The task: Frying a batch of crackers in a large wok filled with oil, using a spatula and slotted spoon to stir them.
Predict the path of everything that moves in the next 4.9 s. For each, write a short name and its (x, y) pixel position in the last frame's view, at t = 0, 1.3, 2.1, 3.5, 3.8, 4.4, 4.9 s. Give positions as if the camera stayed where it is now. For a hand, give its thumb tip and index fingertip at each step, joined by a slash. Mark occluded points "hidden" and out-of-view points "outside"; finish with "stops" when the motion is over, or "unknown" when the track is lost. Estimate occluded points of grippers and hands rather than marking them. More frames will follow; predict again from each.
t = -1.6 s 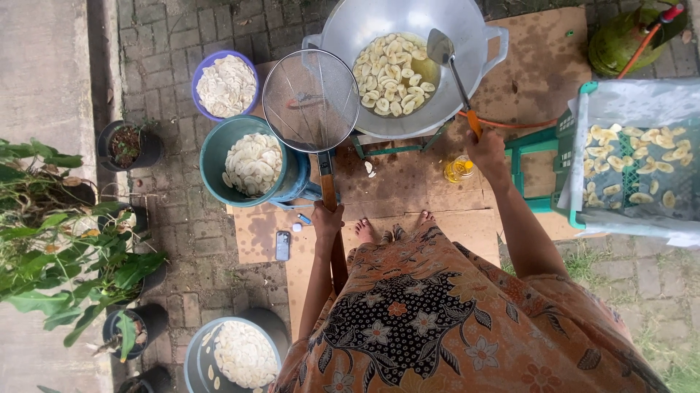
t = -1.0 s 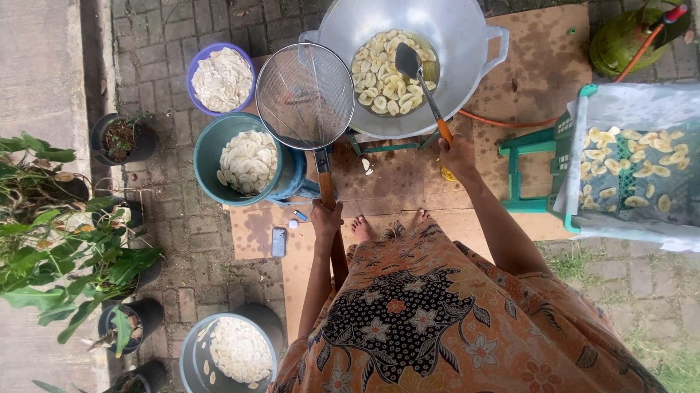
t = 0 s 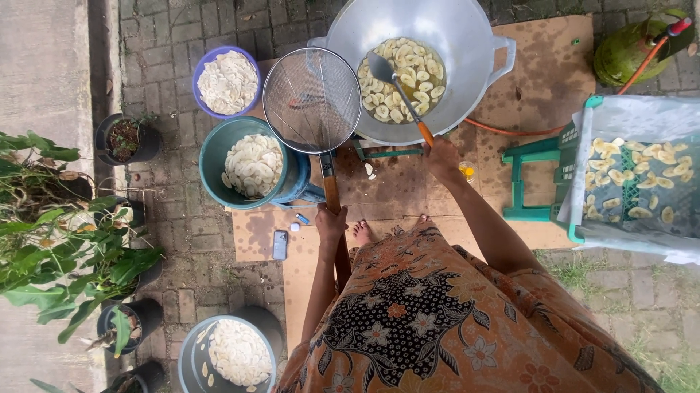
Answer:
metal spatula with orange handle: (402, 95) (420, 65) (450, 81) (422, 90) (356, 126) (333, 126) (331, 109)
wire mesh strainer with wooden handle: (319, 131) (320, 128) (318, 132) (327, 125) (347, 125) (333, 120) (339, 106)
left hand: (345, 207)/(331, 207) (344, 206)/(331, 207) (343, 208)/(330, 207) (345, 190)/(343, 190) (349, 184)/(358, 191) (355, 194)/(353, 197) (358, 180)/(357, 184)
right hand: (424, 144)/(434, 148) (434, 107)/(443, 112) (458, 129)/(468, 133) (423, 159)/(412, 173) (366, 186)/(357, 191) (356, 200)/(354, 202) (342, 219)/(344, 226)

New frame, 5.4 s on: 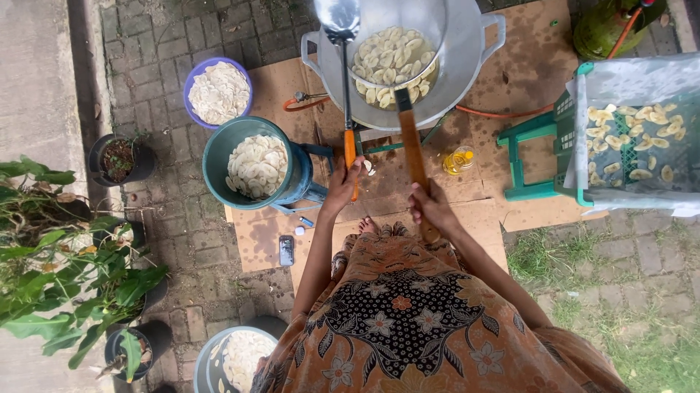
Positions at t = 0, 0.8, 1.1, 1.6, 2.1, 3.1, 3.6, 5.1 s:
metal spatula with orange handle: (346, 87) (337, 108) (349, 116) (354, 115) (352, 125) (390, 101) (391, 95) (398, 81)
wire mesh strainer with wooden handle: (398, 72) (467, 38) (472, 52) (483, 47) (495, 49) (505, 59) (506, 50) (506, 45)
left hand: (357, 161)/(360, 160) (342, 174)/(352, 184) (351, 178)/(359, 188) (361, 174)/(365, 184) (362, 179)/(359, 190) (376, 150)/(363, 154) (379, 140)/(366, 132) (381, 122)/(373, 118)
right hand: (415, 184)/(414, 189) (464, 160)/(460, 159) (478, 152)/(469, 160) (490, 135)/(482, 142) (499, 151)/(499, 159) (505, 156)/(505, 167) (509, 147)/(509, 157) (511, 145)/(510, 156)

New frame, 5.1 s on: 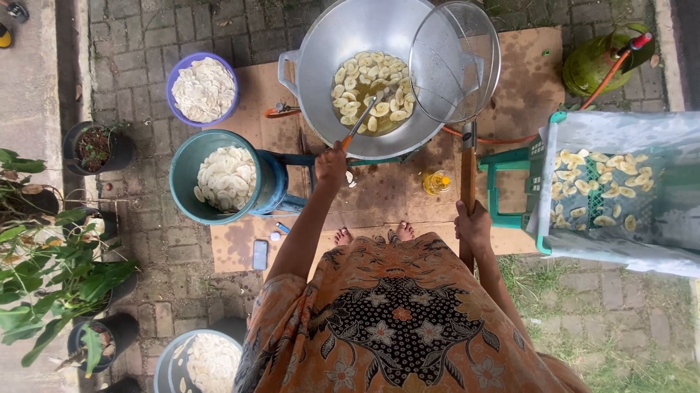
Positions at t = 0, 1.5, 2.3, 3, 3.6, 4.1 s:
metal spatula with orange handle: (365, 116) (357, 84) (371, 85) (310, 123) (310, 146) (311, 151)
wire mesh strainer with wooden handle: (465, 103) (464, 101) (462, 103) (465, 108) (451, 113) (446, 111)
left hand: (346, 154)/(338, 149) (345, 128)/(336, 125) (353, 126)/(345, 121) (310, 169)/(309, 182) (304, 190)/(307, 200) (302, 194)/(308, 207)
right hand: (462, 202)/(461, 211) (466, 202)/(465, 212) (462, 202)/(462, 212) (459, 204)/(461, 216) (446, 205)/(457, 207) (444, 202)/(454, 201)

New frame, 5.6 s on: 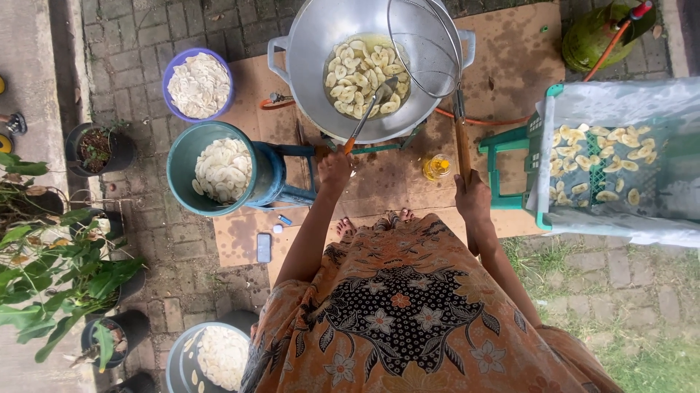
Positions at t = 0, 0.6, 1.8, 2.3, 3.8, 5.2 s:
metal spatula with orange handle: (367, 112) (364, 94) (295, 125) (300, 128) (289, 127) (305, 132)
wire mesh strainer with wooden handle: (442, 81) (450, 79) (435, 79) (434, 87) (373, 103) (377, 101)
batch of pale yellow crackers: (366, 77) (369, 78) (360, 80) (360, 80) (348, 70) (343, 86)
left hand: (350, 155)/(340, 149) (350, 139)/(341, 134) (300, 172)/(298, 181) (300, 175)/(298, 184) (293, 183)/(298, 190) (309, 177)/(308, 186)
right hand: (457, 175)/(465, 174) (460, 176)/(468, 174) (441, 167)/(453, 164) (435, 174)/(448, 171) (385, 172)/(382, 178) (386, 160)/(385, 179)

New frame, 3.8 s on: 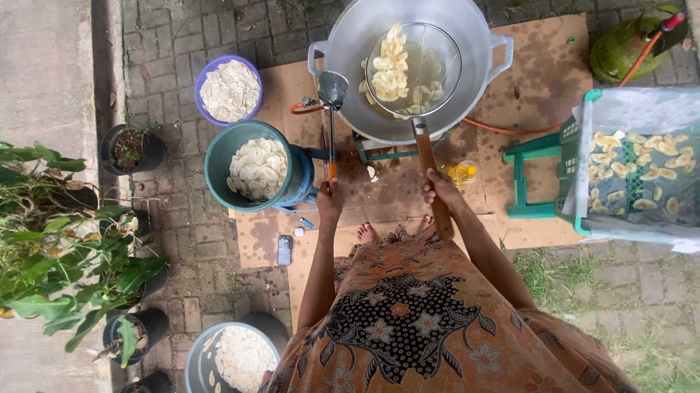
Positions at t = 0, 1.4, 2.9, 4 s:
metal spatula with orange handle: (331, 123) (345, 130) (341, 122) (335, 119)
wire mesh strainer with wooden handle: (417, 100) (421, 99) (452, 79) (402, 99)
batch of pale yellow crackers: (392, 70) (386, 85) (429, 46) (371, 81)
left hand: (334, 178)/(336, 187) (347, 174)/(345, 184) (345, 176)/(344, 184) (339, 167)/(336, 177)
right hand: (427, 169)/(421, 175) (427, 157)/(426, 176) (457, 154)/(459, 159) (405, 158)/(402, 175)

